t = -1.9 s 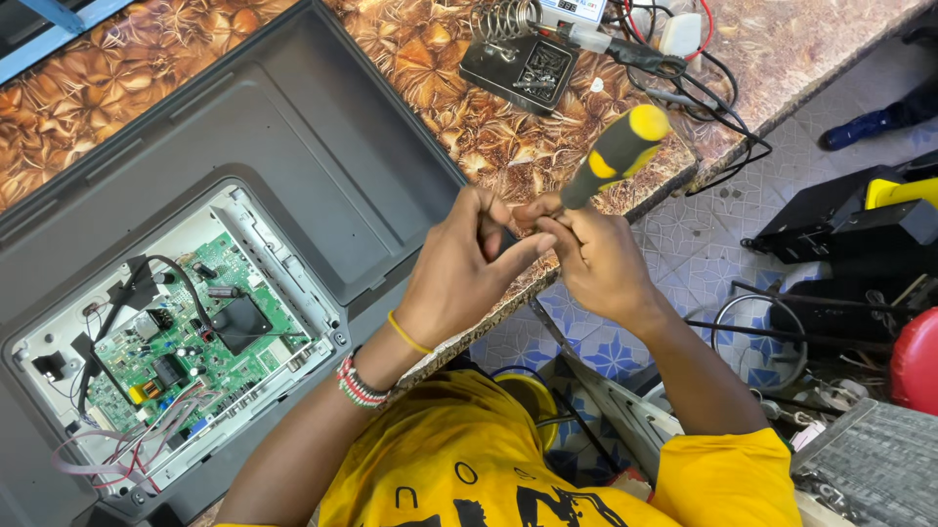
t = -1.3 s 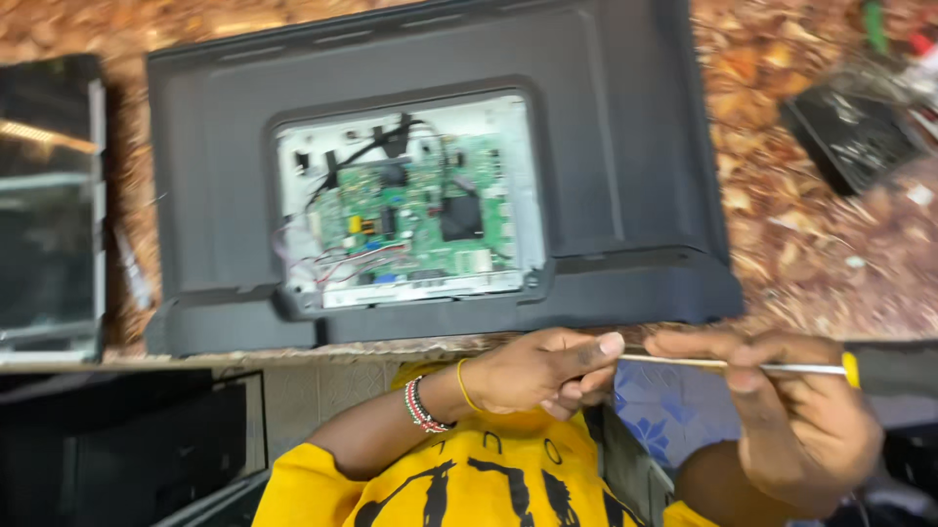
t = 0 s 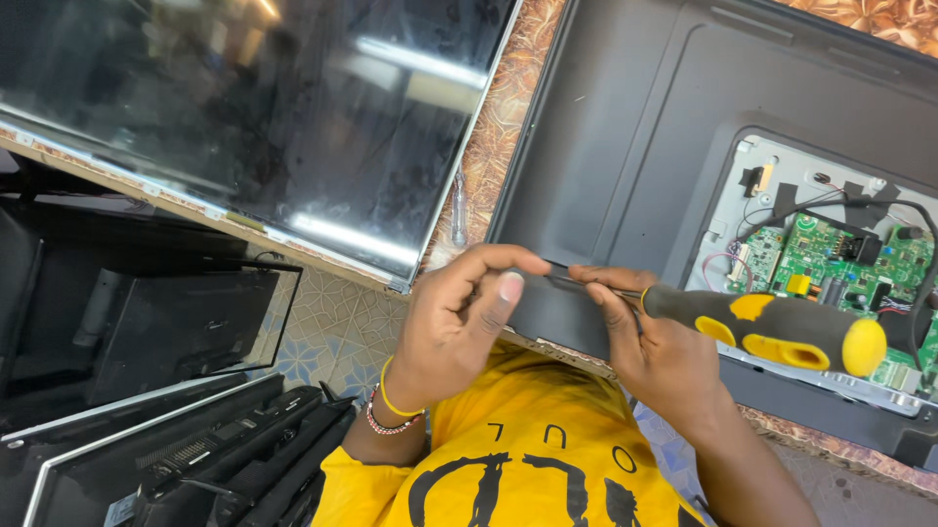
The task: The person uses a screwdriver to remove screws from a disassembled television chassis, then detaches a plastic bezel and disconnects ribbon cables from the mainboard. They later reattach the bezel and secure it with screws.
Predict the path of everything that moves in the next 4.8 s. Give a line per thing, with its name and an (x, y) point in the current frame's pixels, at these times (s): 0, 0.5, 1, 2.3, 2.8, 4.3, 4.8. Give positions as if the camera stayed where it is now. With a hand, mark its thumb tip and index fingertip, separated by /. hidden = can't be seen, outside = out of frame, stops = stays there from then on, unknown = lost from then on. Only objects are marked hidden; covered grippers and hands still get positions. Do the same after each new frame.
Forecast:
yellow and black screwdriver: (696, 312) (636, 262) (624, 264) (623, 250) (654, 276) (550, 292) (535, 316)
left hand: (514, 281)/(542, 267) (624, 309)/(575, 266) (630, 326)/(575, 291) (596, 309)/(579, 271) (572, 325)/(548, 280) (422, 345)/(461, 314) (473, 373)/(491, 324)
right hand: (591, 288)/(581, 280) (583, 295)/(575, 297) (575, 307)/(573, 303) (593, 284)/(606, 317) (566, 280)/(551, 274) (497, 313)/(508, 326) (505, 334)/(507, 342)

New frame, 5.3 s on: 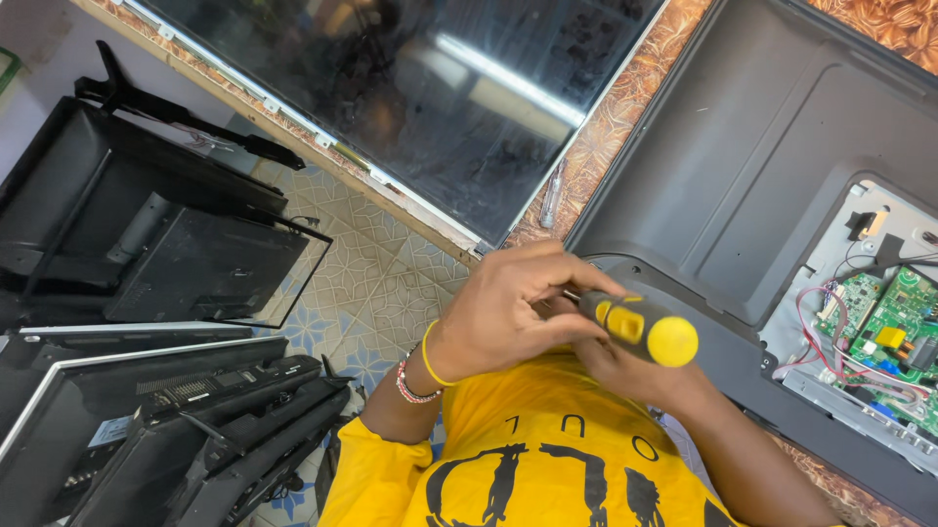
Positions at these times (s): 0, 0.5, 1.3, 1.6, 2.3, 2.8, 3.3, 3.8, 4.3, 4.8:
yellow and black screwdriver: (616, 316) (603, 293) (738, 294) (844, 329) (916, 362) outside outside outside outside outside
left hand: (609, 331)/(616, 284) (583, 301)/(569, 276) (516, 269)/(533, 309) (549, 286)/(554, 268) (546, 291)/(547, 284) (695, 351)/(649, 377) outside outside outside outside
right hand: (544, 326)/(546, 312) (555, 306)/(560, 271) (637, 287)/(614, 277) (735, 318)/(696, 343) (815, 348)/(769, 350) outside outside outside outside outside

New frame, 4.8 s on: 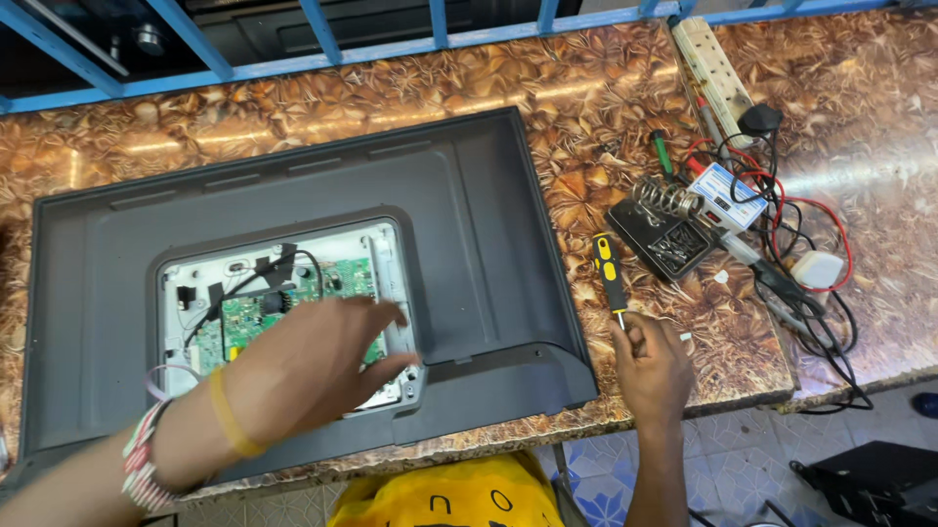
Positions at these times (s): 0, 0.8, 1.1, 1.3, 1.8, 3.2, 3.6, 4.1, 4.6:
yellow and black screwdriver: (616, 300) (522, 327) stops
long black plastic bezel: (315, 444) (324, 439) (323, 442) (324, 445) (331, 447) (319, 448) (278, 439) (356, 327) (262, 326)
left hand: (417, 359)/(398, 326) (154, 509)/(99, 439) (155, 509)/(93, 440) (150, 509)/(91, 447) (149, 506)/(92, 448) outside/(39, 459) outside outside (321, 486)/(321, 436)
right hand: (611, 331)/(626, 320) (472, 397)/(504, 341) (451, 449)/(447, 362) (460, 446)/(448, 366) (472, 449)/(460, 366) (464, 462)/(448, 359) (434, 430)/(419, 351) (455, 394)/(442, 327) (377, 458)/(390, 397)

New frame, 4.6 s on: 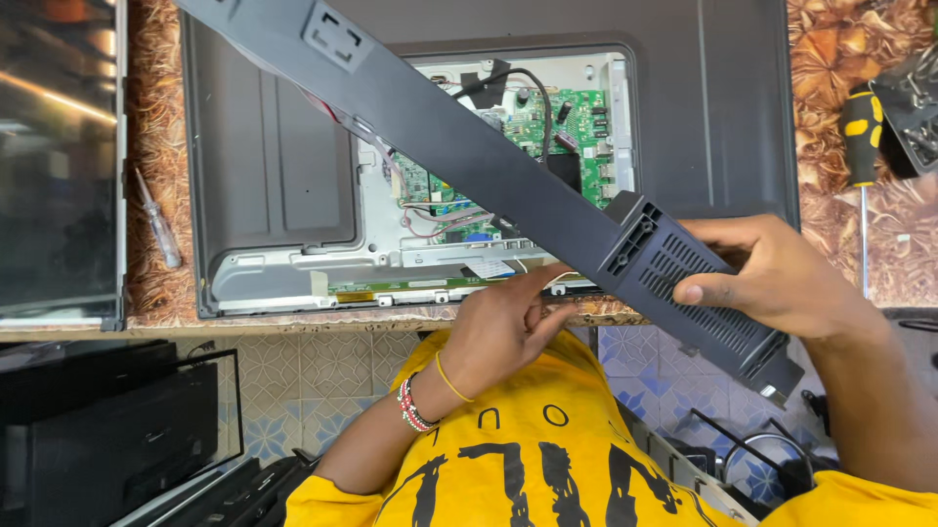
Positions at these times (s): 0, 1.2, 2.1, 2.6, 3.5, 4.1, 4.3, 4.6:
long black plastic bezel: (462, 154) (514, 78) (424, 105) (366, 186) (372, 227) (397, 382) stops
left hand: (573, 315)/(570, 267) (522, 320)/(489, 319) (539, 264)/(538, 251) (532, 274)/(527, 260) (187, 266)/(222, 212) (234, 332)/(271, 326) (232, 337)/(270, 331) (241, 345)/(277, 336)
right hand: (670, 289)/(644, 239) (670, 234)/(657, 255) (617, 166)/(635, 81) (563, 164)/(544, 65) (617, 220)/(591, 98) (704, 213)/(697, 219) (607, 186)/(626, 174) (617, 184)/(622, 140)

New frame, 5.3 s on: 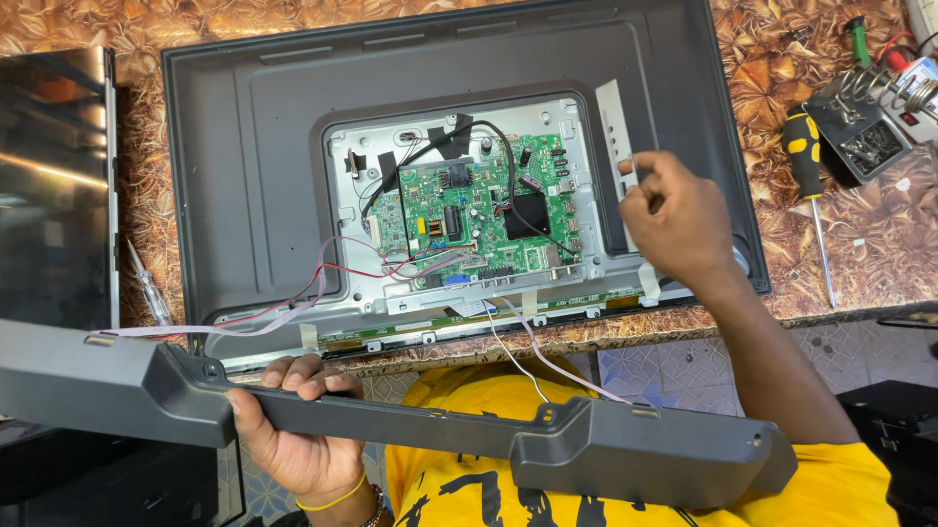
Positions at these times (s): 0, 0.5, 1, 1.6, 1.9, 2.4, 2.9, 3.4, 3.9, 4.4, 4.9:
long black plastic bezel: (388, 425) (393, 417) (391, 420) (384, 418) (386, 417) (388, 424) (385, 434) (368, 447) stops
short silver port bracket: (619, 146) (762, 23) (740, 62) stops
long silver port bracket: (487, 290) (487, 290) (487, 290) (478, 318) (469, 340) (793, 25) (769, 15) (694, 87) stops
pink ribbon cable and red wire bundle: (359, 271) (359, 271) (359, 271) (359, 271) (359, 271) (359, 271) (359, 271) (359, 271) (359, 271) (359, 271) (295, 310)
left hand: (237, 397)/(272, 387) (244, 388)/(277, 379) (248, 395)/(282, 386) (258, 386)/(290, 379) (252, 392)/(284, 385) (249, 398)/(282, 391) (245, 412)/(277, 402) (217, 428)/(257, 412) (228, 419)/(260, 412) stops
right hand: (634, 189)/(626, 168) (747, 68)/(762, 71) (627, 84)/(630, 81) (529, 298)/(521, 291) (525, 324)/(521, 314) (794, 56)/(800, 52) (792, 82)/(796, 52) (485, 338)/(497, 311) (447, 366)/(461, 367) (472, 265)/(464, 247) (458, 281)/(462, 264)

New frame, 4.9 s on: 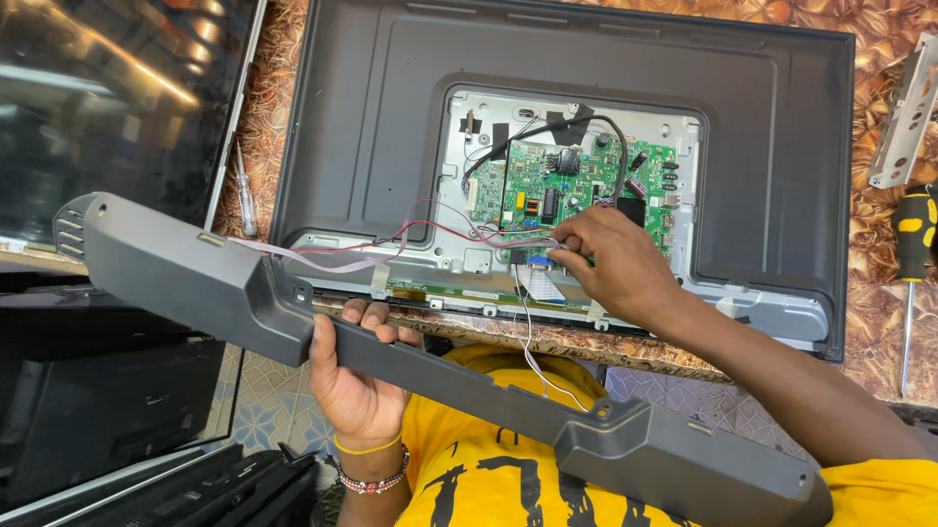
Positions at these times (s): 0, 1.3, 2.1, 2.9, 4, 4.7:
yellow and black screwdriver: (913, 274) (913, 274) (913, 274) (913, 274) (842, 241) (588, 202)
pink ribbon cable and red wire bundle: (437, 228) (442, 240) (450, 235) (426, 247) stops
left hand: (323, 320)/(350, 322) (327, 313)/(353, 314) (330, 308)/(356, 311) (324, 307)/(351, 308) (343, 302)/(368, 307) (337, 308)/(362, 307)
right hand: (553, 257)/(558, 242) (557, 246)/(555, 231) (586, 232)/(561, 227) (844, 217)/(869, 206) (889, 220)/(841, 229) (528, 223)/(516, 225)

